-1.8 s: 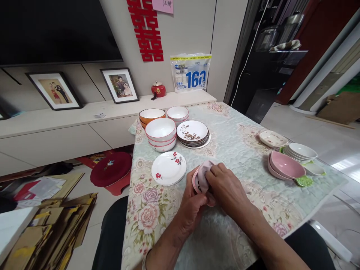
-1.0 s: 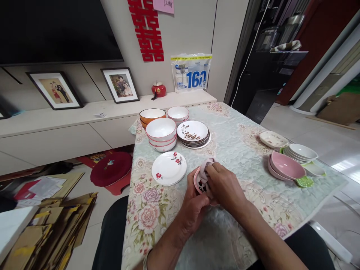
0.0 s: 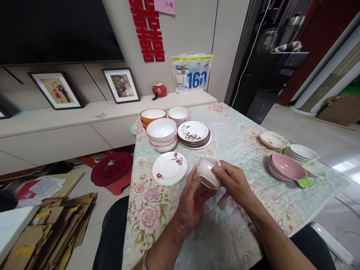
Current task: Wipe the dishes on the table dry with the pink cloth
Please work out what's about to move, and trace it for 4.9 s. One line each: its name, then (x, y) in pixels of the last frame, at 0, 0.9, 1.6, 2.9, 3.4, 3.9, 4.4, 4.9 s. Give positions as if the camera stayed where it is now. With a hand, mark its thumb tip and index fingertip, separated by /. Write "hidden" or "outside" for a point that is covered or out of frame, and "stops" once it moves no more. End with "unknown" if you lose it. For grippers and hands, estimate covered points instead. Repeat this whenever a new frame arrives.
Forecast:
pink square cat dish: (207, 175) (207, 183) (208, 185) (202, 188) (198, 180) (200, 179) (201, 180) (202, 186)
pink cloth: (219, 184) (209, 162) (208, 164) (194, 174) (205, 167) (210, 170) (212, 173) (203, 169)
left hand: (200, 176)/(202, 166) (211, 184)/(212, 174) (212, 185)/(211, 176) (210, 187)/(208, 178) (193, 174)/(194, 168) (196, 175)/(197, 168) (199, 177)/(199, 170) (206, 181)/(208, 174)
right hand: (213, 167)/(216, 178) (212, 165)/(209, 166) (212, 163)/(208, 170) (205, 179)/(195, 175) (208, 172)/(207, 173) (213, 174)/(213, 178) (214, 172)/(214, 177) (204, 178)/(199, 181)

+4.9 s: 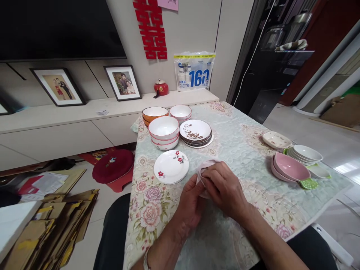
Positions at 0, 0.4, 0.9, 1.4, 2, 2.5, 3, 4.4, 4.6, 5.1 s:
pink square cat dish: (205, 185) (213, 181) (215, 183) (211, 188) (209, 186) (207, 181) (201, 183) (210, 186) (212, 183) (210, 191)
pink cloth: (205, 168) (230, 195) (232, 193) (208, 178) (207, 174) (218, 173) (199, 170) (220, 207) (222, 199) (222, 215)
left hand: (209, 180)/(210, 173) (214, 185)/(215, 184) (218, 190)/(217, 187) (218, 191)/(218, 188) (217, 190)/(215, 187) (210, 181)/(209, 172) (202, 176)/(202, 164) (216, 188)/(212, 192) (219, 190)/(212, 192) (218, 196)/(218, 192)
right hand: (206, 177)/(202, 180) (222, 162)/(217, 164) (221, 163)/(221, 170) (215, 176)/(218, 184) (214, 173)/(213, 179) (218, 163)/(218, 167) (208, 176)/(204, 177) (216, 169)/(209, 168) (219, 164)/(213, 168) (212, 180)/(205, 181)

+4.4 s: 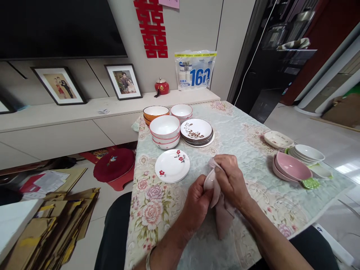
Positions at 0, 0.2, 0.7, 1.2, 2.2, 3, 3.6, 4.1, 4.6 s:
pink square cat dish: (211, 185) (213, 182) (212, 190) (213, 183) (212, 186) (212, 181) (209, 174) (212, 168) (206, 182)
pink cloth: (222, 206) (224, 199) (223, 214) (222, 204) (219, 207) (221, 193) (223, 195) (223, 191) (219, 198)
left hand: (218, 187)/(213, 191) (221, 189)/(214, 191) (220, 195)/(219, 191) (219, 189)/(214, 188) (218, 188)/(213, 191) (218, 186)/(214, 182) (207, 176)/(207, 162) (202, 170)/(215, 170) (198, 171)/(205, 171)
right hand: (218, 168)/(211, 167) (221, 163)/(215, 167) (214, 179)/(207, 180) (222, 166)/(217, 171) (216, 169)/(209, 170) (221, 162)/(214, 166) (221, 159)/(217, 165) (223, 162)/(220, 163) (215, 174)/(212, 180)

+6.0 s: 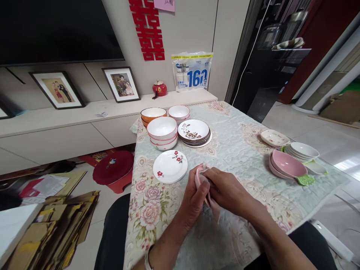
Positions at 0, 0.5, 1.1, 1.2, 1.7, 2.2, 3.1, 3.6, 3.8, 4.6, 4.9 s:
pink square cat dish: (204, 184) (206, 185) (205, 190) (212, 195) (208, 192) (207, 191) (210, 188) (201, 182) stops
pink cloth: (209, 194) (221, 200) (206, 176) (207, 174) (208, 176) (206, 172) (207, 173) (207, 176) (210, 172) (215, 182) (218, 162)
left hand: (206, 180)/(204, 165) (204, 180)/(206, 167) (200, 174)/(208, 168) (205, 178)/(211, 168) (200, 175)/(206, 166) (202, 174)/(197, 165) (208, 183)/(209, 173) (196, 177)/(197, 167) (199, 178)/(198, 166) (200, 179)/(196, 166) (203, 180)/(200, 166)
right hand: (210, 185)/(204, 185) (211, 202)/(212, 202) (210, 171)/(207, 170) (211, 169)/(207, 167) (209, 173)/(208, 174) (211, 171)/(204, 169) (215, 171)/(209, 170) (210, 173)/(210, 178) (214, 171)/(212, 175) (214, 176)/(213, 181) (222, 163)/(219, 159)

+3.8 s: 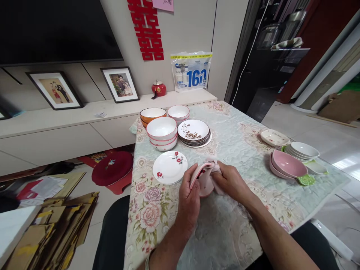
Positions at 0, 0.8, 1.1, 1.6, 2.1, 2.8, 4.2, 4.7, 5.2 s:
pink square cat dish: (204, 181) (202, 181) (203, 181) (198, 182) (201, 179) (215, 191) (211, 185) (209, 185) (205, 182)
pink cloth: (211, 173) (216, 183) (219, 163) (204, 177) (211, 172) (207, 168) (232, 200) (230, 200) (226, 198)
left hand: (200, 178)/(198, 166) (200, 180)/(197, 167) (203, 181)/(200, 166) (206, 192)/(204, 168) (204, 190)/(200, 164) (209, 186)/(199, 166) (205, 182)/(203, 170) (203, 179)/(201, 171) (200, 180)/(199, 171)
right hand: (214, 171)/(213, 175) (215, 177)/(213, 182) (223, 163)/(219, 159) (205, 184)/(201, 186) (222, 174)/(216, 177) (213, 168)/(206, 175) (212, 166)/(211, 177) (209, 167)/(209, 177) (214, 164)/(215, 162)

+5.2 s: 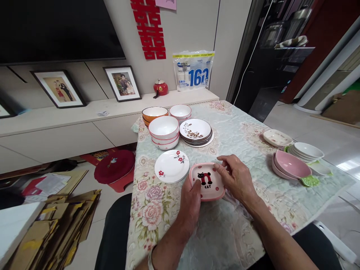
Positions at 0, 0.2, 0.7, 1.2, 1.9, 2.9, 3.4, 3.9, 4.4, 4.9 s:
pink square cat dish: (207, 181) (206, 181) (207, 182) (207, 181) (208, 181) (209, 178) (213, 173) (235, 161) (287, 128) (282, 133)
pink cloth: (228, 197) (228, 197) (228, 197) (228, 197) (228, 197) (228, 197) (228, 197) (220, 183) (221, 180) (219, 178)
left hand: (202, 179)/(201, 170) (202, 179)/(201, 170) (202, 179)/(203, 171) (202, 179)/(201, 171) (203, 186)/(202, 172) (205, 184)/(205, 174) (212, 180)/(207, 175) (211, 179)/(202, 173) (212, 180)/(203, 172) (209, 180)/(201, 172)
right hand: (216, 163)/(217, 161) (212, 168)/(218, 175) (214, 168)/(220, 177) (213, 168)/(218, 178) (214, 167)/(221, 176) (217, 165)/(219, 172) (223, 162)/(223, 168) (247, 152)/(245, 156) (305, 127)/(301, 129) (293, 131)/(292, 134)

